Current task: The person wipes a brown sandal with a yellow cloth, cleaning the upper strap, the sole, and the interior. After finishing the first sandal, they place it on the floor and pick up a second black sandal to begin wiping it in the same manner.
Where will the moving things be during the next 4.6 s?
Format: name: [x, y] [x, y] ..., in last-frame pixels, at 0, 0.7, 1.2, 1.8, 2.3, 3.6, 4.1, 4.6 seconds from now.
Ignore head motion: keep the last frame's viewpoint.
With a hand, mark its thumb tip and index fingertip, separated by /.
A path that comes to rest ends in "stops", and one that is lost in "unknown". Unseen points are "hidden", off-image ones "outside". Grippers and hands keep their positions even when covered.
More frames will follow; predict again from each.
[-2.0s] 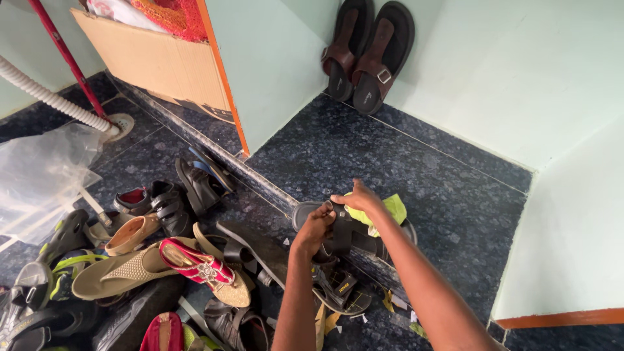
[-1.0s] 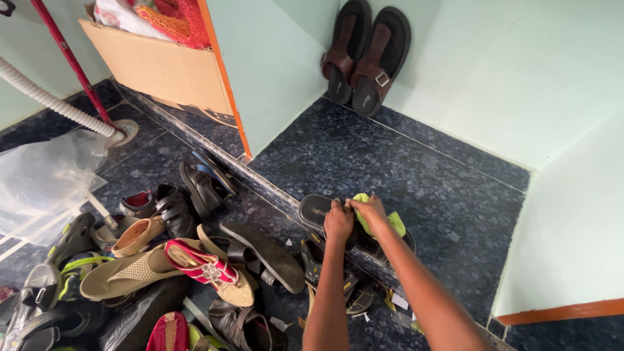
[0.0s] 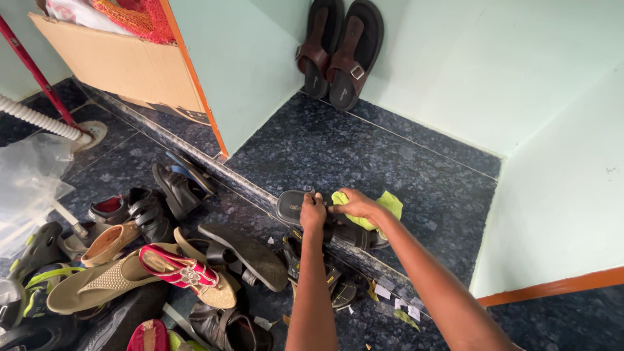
dark thong sandal: [333, 220] [331, 213] [331, 208] [332, 209] [332, 212] [333, 213] [330, 205] [329, 202]
yellow-green cloth: [374, 209] [389, 208] [387, 216] [394, 208] [387, 213] [376, 216] [386, 202] [382, 203]
left hand: [319, 193]/[314, 195] [324, 192]/[310, 192] [332, 199]/[305, 186] [326, 191]/[305, 186] [332, 197]/[309, 185] [327, 194]/[322, 194] [318, 187]/[316, 191] [333, 188]/[309, 184]
right hand: [331, 212]/[339, 195] [352, 213]/[368, 186] [346, 223]/[342, 202] [361, 200]/[368, 198] [338, 184]/[345, 197] [340, 212]/[349, 205] [333, 184]/[353, 195] [325, 183]/[344, 191]

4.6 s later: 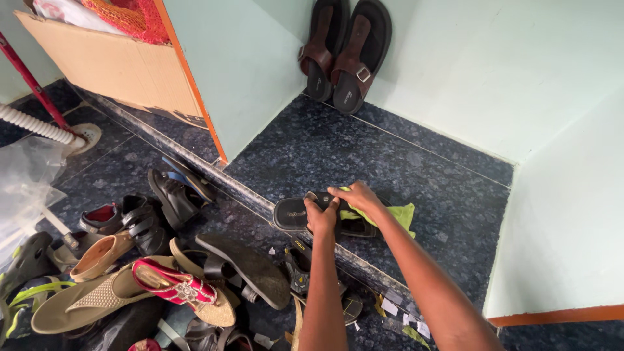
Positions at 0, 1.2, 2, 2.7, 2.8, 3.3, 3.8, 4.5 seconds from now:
dark thong sandal: [333, 213] [326, 210] [323, 208] stops
yellow-green cloth: [390, 214] [380, 226] [390, 222] [404, 206] [397, 202] [405, 202] [411, 198] [399, 200]
left hand: [337, 198]/[312, 193] [336, 217]/[340, 190] [347, 212]/[348, 194] [349, 215]/[351, 199] [348, 214]/[350, 197] [349, 215]/[349, 197] [353, 218]/[352, 200] [350, 216]/[348, 197]
right hand: [329, 192]/[350, 201] [361, 203]/[369, 200] [363, 200]/[375, 192] [371, 200]/[361, 192] [365, 197]/[352, 188] [386, 210]/[370, 200] [384, 202]/[368, 195] [367, 194]/[361, 193]

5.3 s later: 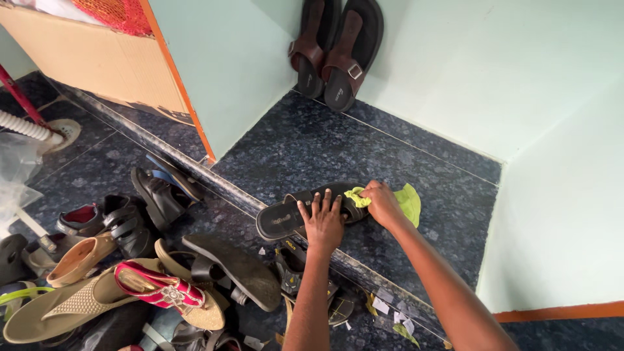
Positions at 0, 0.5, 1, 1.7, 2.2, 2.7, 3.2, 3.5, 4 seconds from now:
yellow-green cloth: [398, 203] [393, 209] [393, 212] [371, 214] [370, 210] [364, 222] [367, 223] [369, 220] [375, 221]
left hand: [344, 216]/[337, 195] [345, 214]/[338, 194] [343, 218]/[339, 197] [311, 226]/[296, 203] [309, 228]/[297, 206] [312, 226]/[296, 205] [309, 226]/[297, 209] [308, 226]/[299, 208] [309, 226]/[299, 204]
right hand: [373, 199]/[360, 194] [365, 205]/[367, 191] [356, 199]/[358, 187] [335, 226]/[330, 208] [342, 213]/[333, 188] [333, 203]/[335, 191] [309, 217]/[315, 191] [311, 226]/[307, 195] [325, 229]/[332, 192]

